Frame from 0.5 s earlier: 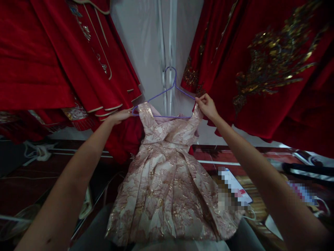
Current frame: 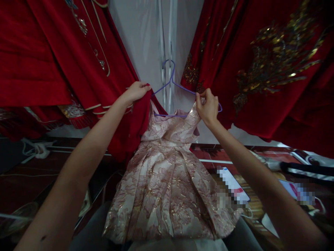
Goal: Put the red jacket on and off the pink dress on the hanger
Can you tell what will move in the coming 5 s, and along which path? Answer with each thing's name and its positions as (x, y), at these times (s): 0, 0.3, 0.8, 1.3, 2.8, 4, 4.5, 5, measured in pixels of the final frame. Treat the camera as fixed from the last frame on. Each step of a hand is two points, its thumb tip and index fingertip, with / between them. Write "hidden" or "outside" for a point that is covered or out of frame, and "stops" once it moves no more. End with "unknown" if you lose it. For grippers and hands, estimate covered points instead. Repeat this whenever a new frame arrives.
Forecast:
pink brocade dress: (169, 176) (169, 175) (162, 195) stops
short red jacket: (138, 120) (146, 127) (143, 125) (147, 121) (168, 120) stops
left hand: (150, 89)/(148, 92) (159, 95)/(158, 98) (151, 99)/(149, 100) (151, 101)/(150, 100) (163, 122)/(161, 119) (167, 123)/(167, 122) (166, 124)/(170, 119) (156, 129)/(155, 127)
right hand: (198, 95)/(199, 94) (190, 98)/(192, 104) unknown

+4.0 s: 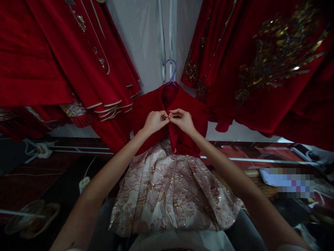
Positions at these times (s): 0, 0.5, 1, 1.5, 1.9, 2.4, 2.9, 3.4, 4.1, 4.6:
left hand: (168, 120)/(168, 119) (168, 121)/(172, 116) (158, 127)/(157, 124) (157, 129)/(154, 124) (157, 128)/(156, 123) (157, 126)/(157, 124) (156, 127)/(155, 125) (152, 135)/(149, 132) (153, 144)/(154, 143) (155, 149)/(154, 142)
right hand: (169, 117)/(170, 113) (172, 130)/(176, 124) (167, 136)/(173, 128) (162, 127)/(164, 121) (159, 125)/(160, 121) (159, 125)/(158, 121) (159, 125)/(159, 121) (173, 132)/(170, 130) (167, 145)/(170, 143) (168, 144)/(171, 142)

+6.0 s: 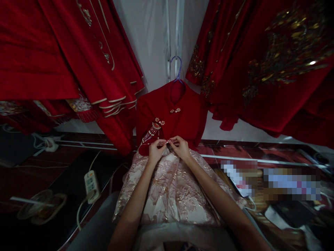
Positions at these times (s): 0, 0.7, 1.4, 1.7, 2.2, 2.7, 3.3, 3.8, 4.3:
short red jacket: (172, 117) (172, 117) (173, 117) (174, 115) (175, 115) (178, 114) (179, 117) (173, 116) (175, 95)
left hand: (166, 145)/(166, 142) (166, 144)/(166, 142) (164, 137)/(163, 136) (161, 122)/(162, 123) (163, 122)/(164, 123) (177, 114)/(177, 110) (179, 112)/(183, 110) (165, 105)/(165, 91) (139, 96)/(139, 88)
right hand: (170, 141)/(170, 140) (171, 142)/(172, 139) (173, 144)/(174, 142) (180, 141)/(179, 139) (179, 142)/(177, 139) (184, 144)/(182, 141) (185, 141)/(182, 139) (173, 98)/(179, 98) (197, 94)/(206, 88)

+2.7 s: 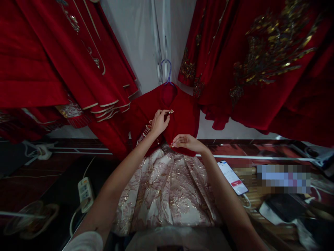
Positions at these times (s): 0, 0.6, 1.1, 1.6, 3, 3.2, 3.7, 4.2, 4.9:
pink brocade dress: (167, 187) (167, 187) (167, 187) (167, 187) (167, 187) (166, 170) (167, 168) (167, 172) (168, 175)
short red jacket: (166, 117) (168, 119) (159, 118) (160, 97) (123, 134) (125, 136) stops
left hand: (169, 116)/(169, 112) (170, 114)/(174, 112) (156, 107)/(155, 94) (129, 100)/(130, 92) (135, 123)/(134, 121) (140, 110)/(137, 101) (137, 96)/(139, 99) (137, 114)/(136, 118) (171, 123)/(170, 125)
right hand: (175, 146)/(174, 143) (177, 143)/(174, 140) (163, 101)/(170, 100) (187, 96)/(195, 90) (198, 101)/(198, 106) (194, 102)/(196, 106) (199, 98)/(198, 102) (204, 98)/(204, 100) (206, 115)/(206, 115)

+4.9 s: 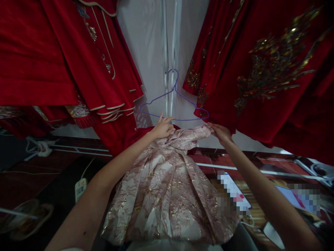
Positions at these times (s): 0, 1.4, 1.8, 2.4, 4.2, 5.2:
short red jacket: (135, 138) (135, 138) (135, 138) (135, 138) (146, 124) (167, 113)
left hand: (175, 130)/(173, 132) (135, 113)/(136, 115) unknown
right hand: (210, 124)/(209, 124) (199, 102)/(201, 107) stops

